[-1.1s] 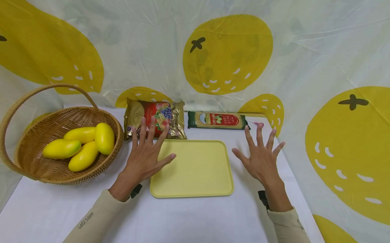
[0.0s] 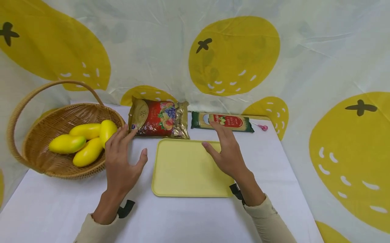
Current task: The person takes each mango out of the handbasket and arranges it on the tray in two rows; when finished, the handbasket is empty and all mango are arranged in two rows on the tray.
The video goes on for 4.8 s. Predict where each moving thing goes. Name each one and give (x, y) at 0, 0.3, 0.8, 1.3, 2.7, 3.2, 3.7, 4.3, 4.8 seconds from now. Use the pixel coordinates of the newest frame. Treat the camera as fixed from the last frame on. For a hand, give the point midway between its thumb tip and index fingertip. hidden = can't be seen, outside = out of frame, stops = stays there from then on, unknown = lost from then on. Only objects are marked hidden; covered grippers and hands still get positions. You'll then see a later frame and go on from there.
left hand: (142, 140) (118, 145) (79, 156) (59, 167) (70, 169) stops
right hand: (210, 133) (195, 132) (172, 134) (155, 137) (94, 144) (74, 144) (69, 141) stops

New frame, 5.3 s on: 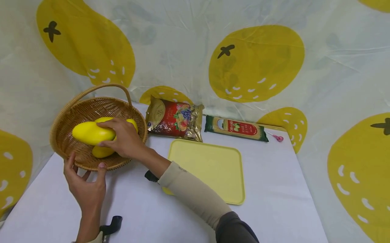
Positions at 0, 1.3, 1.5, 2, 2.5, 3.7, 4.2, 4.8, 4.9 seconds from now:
yellow mango: (94, 134) (141, 132) (151, 132) (170, 135) (181, 142) (187, 146) stops
right hand: (100, 134) (151, 133) (160, 134) (179, 137) (189, 143) (190, 141) (163, 132) (132, 129) (129, 130)

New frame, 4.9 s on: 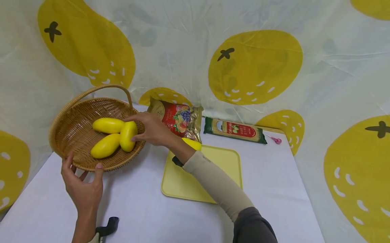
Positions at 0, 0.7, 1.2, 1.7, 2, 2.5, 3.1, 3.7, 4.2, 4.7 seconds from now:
yellow mango: (129, 136) (127, 138) (127, 138) (127, 140) (127, 142) (126, 144) (123, 145) (117, 142) (123, 137) (142, 136)
right hand: (129, 130) (124, 137) (126, 139) (126, 139) (126, 141) (126, 142) (124, 144) (119, 141) (126, 136) (146, 136)

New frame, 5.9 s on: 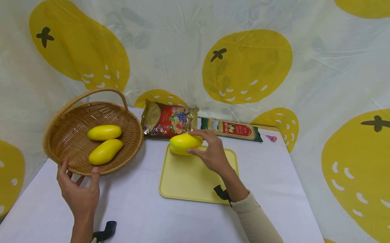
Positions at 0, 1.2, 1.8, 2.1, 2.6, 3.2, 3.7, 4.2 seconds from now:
yellow mango: (186, 142) (216, 152) stops
right hand: (192, 142) (221, 151) (222, 152) (221, 151) (222, 152) (218, 147) (195, 140) (167, 139)

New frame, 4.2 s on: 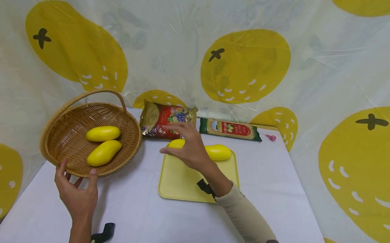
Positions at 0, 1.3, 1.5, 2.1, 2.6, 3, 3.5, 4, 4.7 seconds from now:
yellow mango: (104, 153) (104, 153) (104, 153) (101, 154) (100, 156) (100, 158) (95, 162) (98, 151) (109, 145)
right hand: (165, 139) (105, 149) (99, 150) (96, 154) (98, 157) (100, 159) (96, 162) (98, 151) (109, 144)

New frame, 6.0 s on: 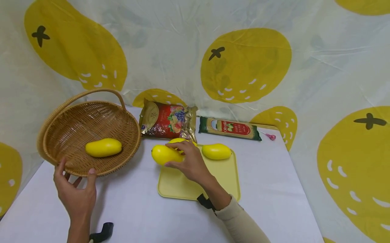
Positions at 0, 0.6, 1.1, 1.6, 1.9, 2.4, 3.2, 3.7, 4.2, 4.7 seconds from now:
yellow mango: (167, 156) (177, 165) (175, 166) stops
right hand: (168, 155) (178, 164) (176, 166) (172, 161) (160, 155) (135, 147) (101, 144) (95, 144) (97, 147) (102, 149)

